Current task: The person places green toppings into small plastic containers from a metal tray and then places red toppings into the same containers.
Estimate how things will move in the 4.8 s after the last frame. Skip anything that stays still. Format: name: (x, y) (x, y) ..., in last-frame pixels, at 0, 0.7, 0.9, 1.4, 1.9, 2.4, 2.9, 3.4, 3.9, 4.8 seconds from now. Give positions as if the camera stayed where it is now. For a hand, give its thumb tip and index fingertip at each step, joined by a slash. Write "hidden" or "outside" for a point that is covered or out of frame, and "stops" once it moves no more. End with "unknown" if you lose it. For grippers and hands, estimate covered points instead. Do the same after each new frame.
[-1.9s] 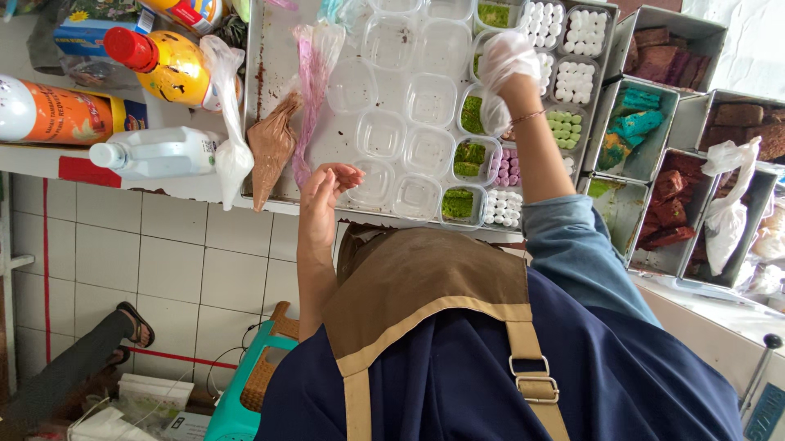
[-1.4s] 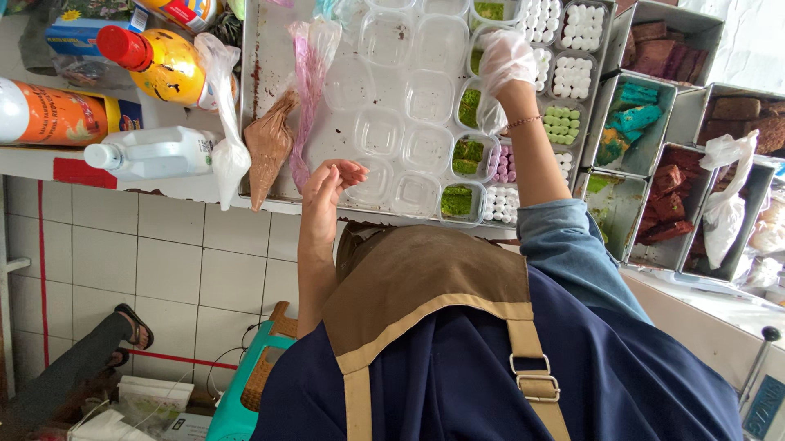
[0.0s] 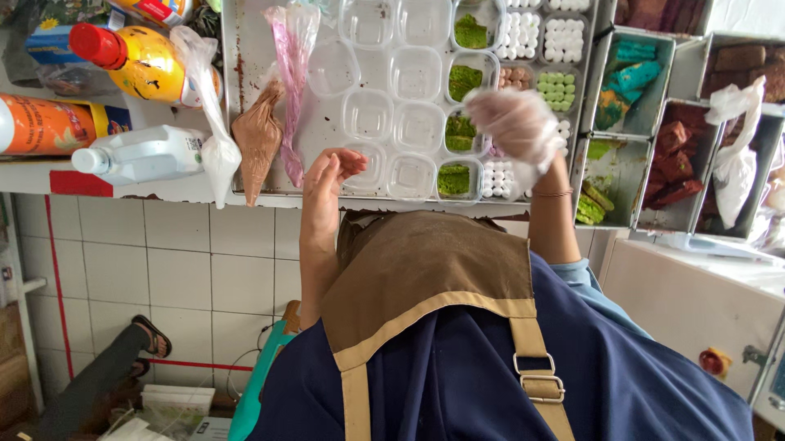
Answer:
left hand: (334, 157)/(353, 159) (559, 218)/(558, 210) (593, 238)/(595, 222) (619, 236)/(618, 231) (640, 217)/(634, 209) (630, 241)/(619, 226) (629, 228)/(618, 219) (616, 201)/(611, 199) (648, 178)/(643, 174) (622, 278)/(616, 271)
right hand: (479, 109)/(476, 118) (584, 238)/(581, 229) (603, 253)/(607, 231) (626, 275)/(629, 240) (638, 289)/(632, 241) (713, 280)/(685, 228) (724, 286)/(691, 230) (714, 277)/(679, 220) (664, 247)/(648, 226) (751, 290)/(748, 246)

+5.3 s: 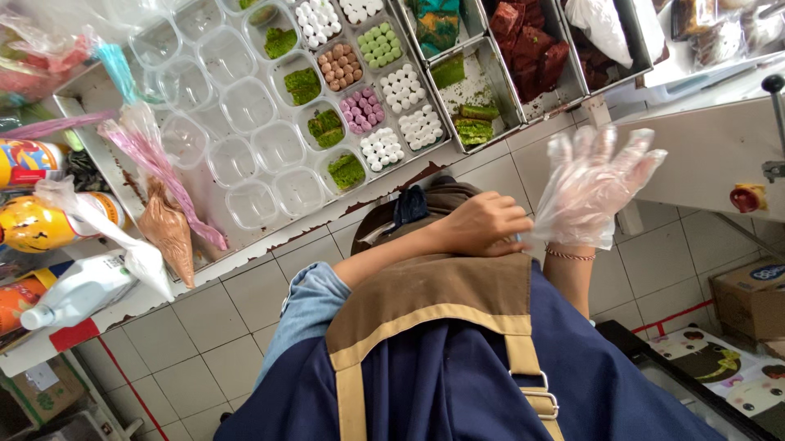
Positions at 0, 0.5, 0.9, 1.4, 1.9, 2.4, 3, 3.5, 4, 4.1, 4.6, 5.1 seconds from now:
red cake piece: hidden hidden hidden hidden hidden (575, 27) (317, 187) (302, 182) (306, 175) (304, 180) (312, 196) (315, 188)
red cake piece: hidden hidden hidden hidden hidden hidden (299, 156) hidden hidden hidden hidden (288, 138)
left hand: (527, 245)/(520, 234) (546, 160)/(537, 153) (518, 101)/(515, 104) (433, 98)/(435, 95) (404, 106)/(406, 104) (362, 136)/(361, 133) (248, 203)/(251, 199) (250, 212)/(254, 211) (295, 204)/(284, 200) (296, 204)/(285, 200) (270, 212)/(262, 211) (282, 207)/(276, 206)
right hand: (665, 158)/(639, 123) (551, 78)/(554, 36) (541, 77)/(540, 63) (506, 95)/(501, 79) (492, 60)/(478, 30) (554, 33)/(571, 3) (285, 183)/(282, 158) (295, 187)/(293, 176) (287, 169)/(292, 167) (280, 179)/(288, 173) (301, 194)/(304, 196) (276, 155)/(275, 146)

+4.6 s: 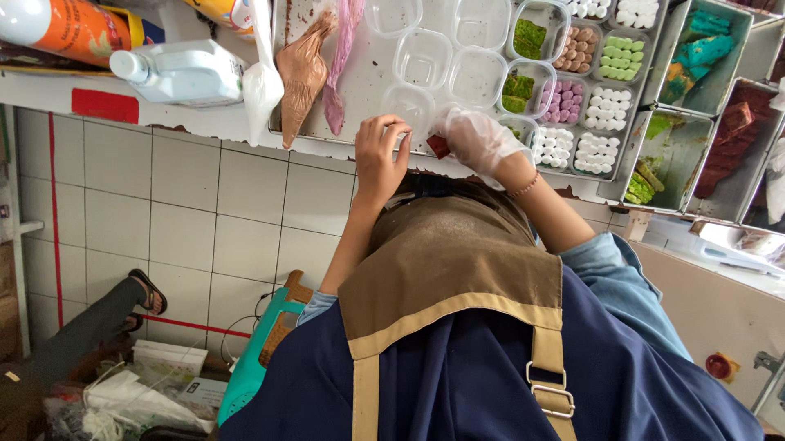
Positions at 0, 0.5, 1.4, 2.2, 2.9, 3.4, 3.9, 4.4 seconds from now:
red cake piece: hidden (483, 83) (457, 88) (473, 96) stops
left hand: (410, 136)/(407, 130) (420, 139)/(416, 134) (420, 146)/(418, 140) (429, 146)/(425, 136) (437, 145)/(433, 135) (529, 132)/(530, 129) (581, 143)/(581, 140) (588, 142)/(588, 141)
right hand: (446, 140)/(444, 143) (467, 90)/(471, 80) (476, 80)/(481, 82) (462, 131)/(459, 126) (457, 155)/(455, 149) (702, 197)/(739, 188) (697, 197)/(728, 179) (733, 209)/(737, 198)

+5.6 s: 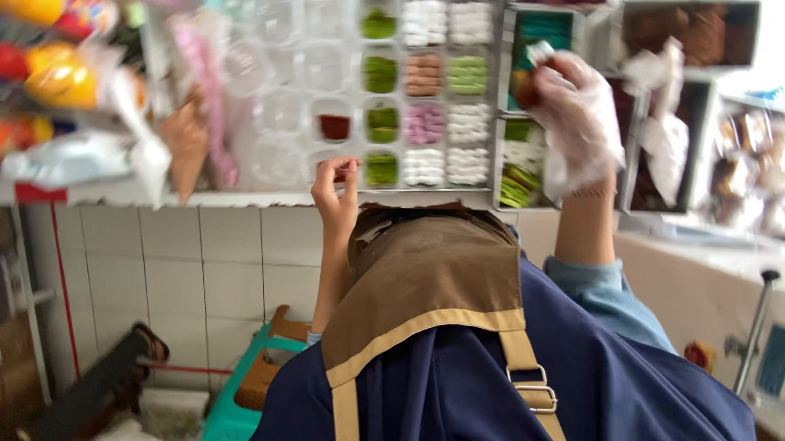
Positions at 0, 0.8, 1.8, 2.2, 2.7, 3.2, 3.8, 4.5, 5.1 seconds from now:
red cake piece: (527, 88) hidden (301, 84) stops
red cake piece: hidden hidden hidden hidden (649, 182) (624, 152) (598, 121) (627, 121) (640, 152)
left hand: (351, 162)/(352, 161) (252, 153)/(253, 150) (302, 135)/(305, 133) (348, 128)/(351, 127) (369, 131)/(372, 129) (394, 144)/(397, 142) (396, 146)/(399, 144) (251, 149)/(254, 147) (264, 99)/(268, 98)
right hand: (544, 81)/(543, 66) (326, 80)/(330, 75) (475, 61)/(471, 52) (568, 101)/(579, 103) (663, 157)/(665, 151) (569, 156)/(566, 156) (577, 117)/(597, 105) (610, 117)/(631, 112) (623, 148)/(641, 142)

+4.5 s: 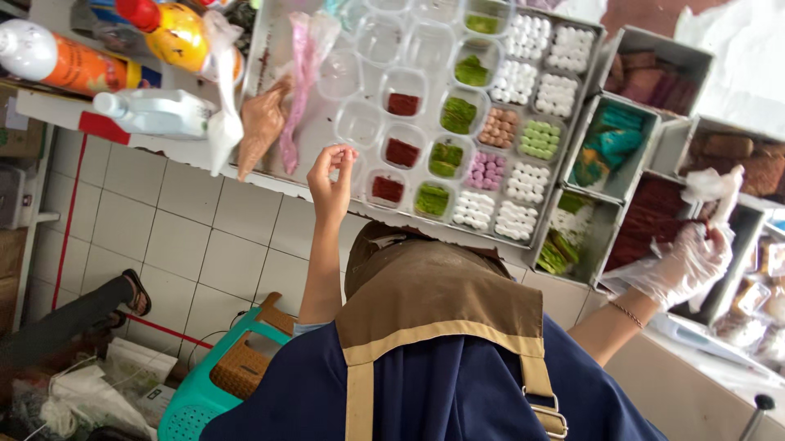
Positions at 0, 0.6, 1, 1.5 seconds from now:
red cake piece: (704, 229) (713, 264) (689, 276) (677, 279)
left hand: (348, 152)/(350, 151) (376, 111)/(378, 111) (449, 53)/(452, 54) (451, 77)/(455, 77)
right hand: (687, 221)/(710, 222) (697, 254)/(716, 255) (678, 268)/(692, 268) (673, 272)/(682, 271)

